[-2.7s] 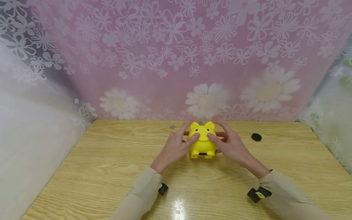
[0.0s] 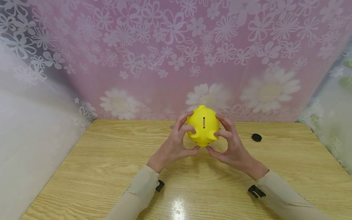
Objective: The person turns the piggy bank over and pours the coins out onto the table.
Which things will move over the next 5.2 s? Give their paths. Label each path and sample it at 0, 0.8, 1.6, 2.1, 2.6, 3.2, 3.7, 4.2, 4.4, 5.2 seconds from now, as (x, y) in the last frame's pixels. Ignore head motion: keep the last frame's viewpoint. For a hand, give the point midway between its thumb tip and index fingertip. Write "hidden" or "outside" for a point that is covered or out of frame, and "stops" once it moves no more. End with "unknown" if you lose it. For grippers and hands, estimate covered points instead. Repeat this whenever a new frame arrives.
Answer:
yellow piggy bank: (203, 126) (202, 127) (201, 134) (201, 138) (202, 144) (202, 145) (202, 137) (201, 129) (201, 126) (202, 124)
left hand: (200, 140) (200, 140) (200, 132) (200, 128) (200, 130) (199, 130) (200, 130) (199, 135) (198, 137) (198, 138)
right hand: (215, 141) (214, 140) (212, 133) (211, 130) (212, 130) (212, 130) (213, 130) (212, 136) (212, 138) (212, 139)

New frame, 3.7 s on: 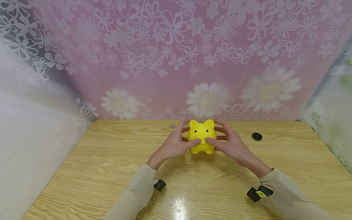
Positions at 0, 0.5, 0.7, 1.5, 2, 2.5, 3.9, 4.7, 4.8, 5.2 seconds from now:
yellow piggy bank: (202, 136) (201, 128) (201, 125) (201, 123) (202, 124) (202, 127) (201, 143) (202, 135) (202, 128) (202, 125)
left hand: (200, 129) (199, 134) (198, 136) (197, 138) (198, 137) (200, 134) (201, 126) (203, 130) (202, 134) (200, 138)
right hand: (213, 129) (212, 135) (212, 137) (212, 138) (213, 138) (214, 133) (212, 129) (212, 130) (212, 133) (215, 140)

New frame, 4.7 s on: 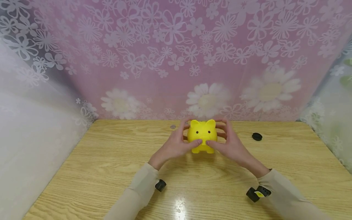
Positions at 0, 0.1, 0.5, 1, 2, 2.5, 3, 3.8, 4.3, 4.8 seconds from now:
yellow piggy bank: (202, 136) (202, 128) (202, 126) (202, 125) (201, 130) (201, 140) (202, 146) (201, 140) (202, 124) (201, 128)
left hand: (203, 130) (202, 135) (200, 138) (200, 138) (200, 134) (200, 127) (199, 129) (200, 129) (198, 139) (198, 140)
right hand: (212, 131) (212, 134) (215, 140) (215, 140) (212, 134) (212, 129) (213, 130) (211, 131) (212, 138) (212, 138)

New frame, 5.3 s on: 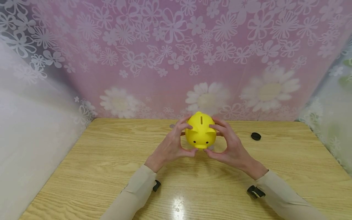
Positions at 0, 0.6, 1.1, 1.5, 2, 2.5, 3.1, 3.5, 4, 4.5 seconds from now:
yellow piggy bank: (201, 131) (201, 136) (202, 146) (202, 147) (202, 128) (202, 131) (204, 139) (211, 141) (246, 142) (271, 144)
left hand: (198, 139) (200, 128) (200, 131) (200, 131) (199, 140) (199, 140) (201, 145) (204, 145) (184, 145) (174, 146)
right hand: (212, 137) (211, 128) (212, 130) (211, 130) (212, 139) (211, 139) (209, 143) (218, 146) (251, 146) (276, 146)

